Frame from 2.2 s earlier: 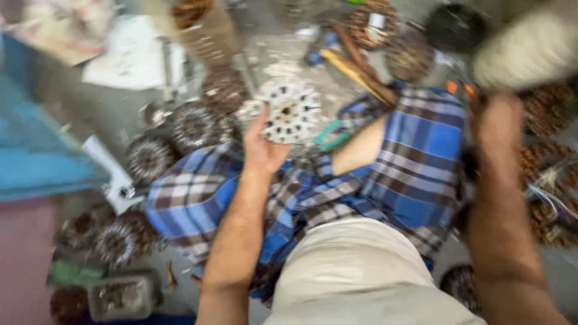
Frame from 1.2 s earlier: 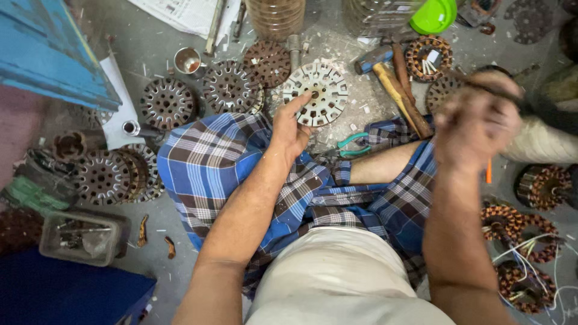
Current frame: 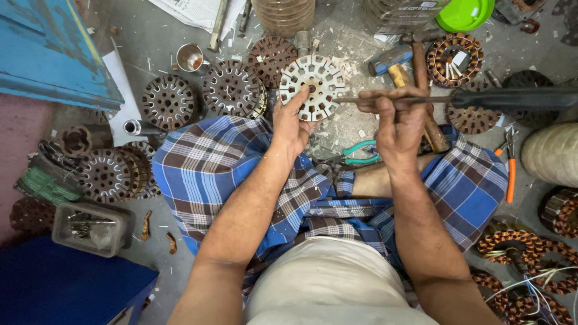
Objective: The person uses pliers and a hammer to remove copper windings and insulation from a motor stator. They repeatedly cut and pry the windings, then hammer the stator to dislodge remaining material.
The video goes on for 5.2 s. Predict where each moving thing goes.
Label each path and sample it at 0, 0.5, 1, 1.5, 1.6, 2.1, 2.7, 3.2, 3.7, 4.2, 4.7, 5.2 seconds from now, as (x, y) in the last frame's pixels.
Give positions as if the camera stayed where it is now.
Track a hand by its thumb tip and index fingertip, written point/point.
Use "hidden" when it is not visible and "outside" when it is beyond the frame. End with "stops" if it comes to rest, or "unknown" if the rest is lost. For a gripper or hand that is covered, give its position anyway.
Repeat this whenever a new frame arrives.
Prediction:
silver slotted stator core: (312, 88) (318, 93) (318, 94) (321, 95) (319, 95) (324, 96) stops
long black-handled screwdriver: (456, 99) (444, 106) (447, 103) (402, 110) (414, 108) (433, 99) (431, 91) (424, 96) (415, 89) (388, 91) (391, 84) (434, 84)
left hand: (305, 89)/(305, 83) (309, 91)/(311, 86) (307, 90)/(310, 86) (309, 90)/(313, 88) (308, 90)/(311, 88) (303, 89)/(310, 89) (305, 91)/(308, 89) (303, 94)/(309, 95) (309, 94)/(312, 93) (307, 96)/(312, 96) (313, 100)/(305, 94) (309, 101)/(309, 95)
right hand: (383, 97)/(391, 92) (358, 105)/(369, 98) (359, 106)/(371, 99) (345, 109)/(351, 105) (348, 108)/(355, 103) (355, 107)/(367, 97) (347, 111)/(362, 99) (346, 112)/(356, 105) (342, 114)/(351, 105) (336, 118)/(344, 110) (340, 116)/(349, 106) (352, 110)/(366, 100)

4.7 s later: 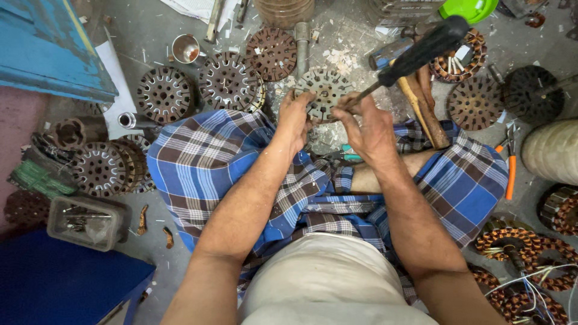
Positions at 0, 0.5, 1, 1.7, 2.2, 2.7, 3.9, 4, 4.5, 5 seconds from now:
long black-handled screwdriver: (390, 76) (435, 77) (430, 82) (433, 85) (426, 66) (377, 77) (412, 44) (410, 45) (380, 115) (437, 102)
left hand: (311, 93)/(303, 86) (307, 94)/(307, 88) (307, 95)/(308, 93) (309, 97)/(310, 94) (314, 98)/(311, 95) (312, 98)/(312, 93) (321, 88)/(315, 81) (320, 88)/(314, 81) (310, 87)/(304, 82) (312, 86)/(314, 79)
right hand: (338, 109)/(348, 99) (350, 103)/(365, 93) (349, 106)/(364, 96) (351, 105)/(364, 96) (347, 103)/(358, 94) (339, 114)/(348, 102) (352, 103)/(365, 85) (349, 104)/(362, 87) (335, 117)/(346, 109) (358, 111)/(373, 104)

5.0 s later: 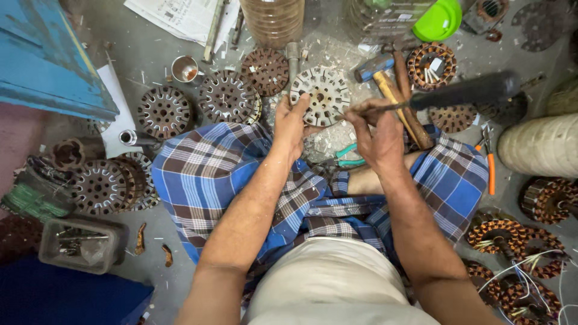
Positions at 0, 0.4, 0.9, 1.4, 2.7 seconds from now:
silver slotted stator core: (320, 96) (318, 106) (317, 109) (319, 109) (320, 103)
long black-handled screwdriver: (417, 102) (434, 117) (457, 133) (396, 128) (446, 118)
right hand: (350, 114)/(363, 107) (355, 124)/(370, 117) (355, 137)/(371, 131) (336, 141)/(343, 135) (353, 128)/(366, 123)

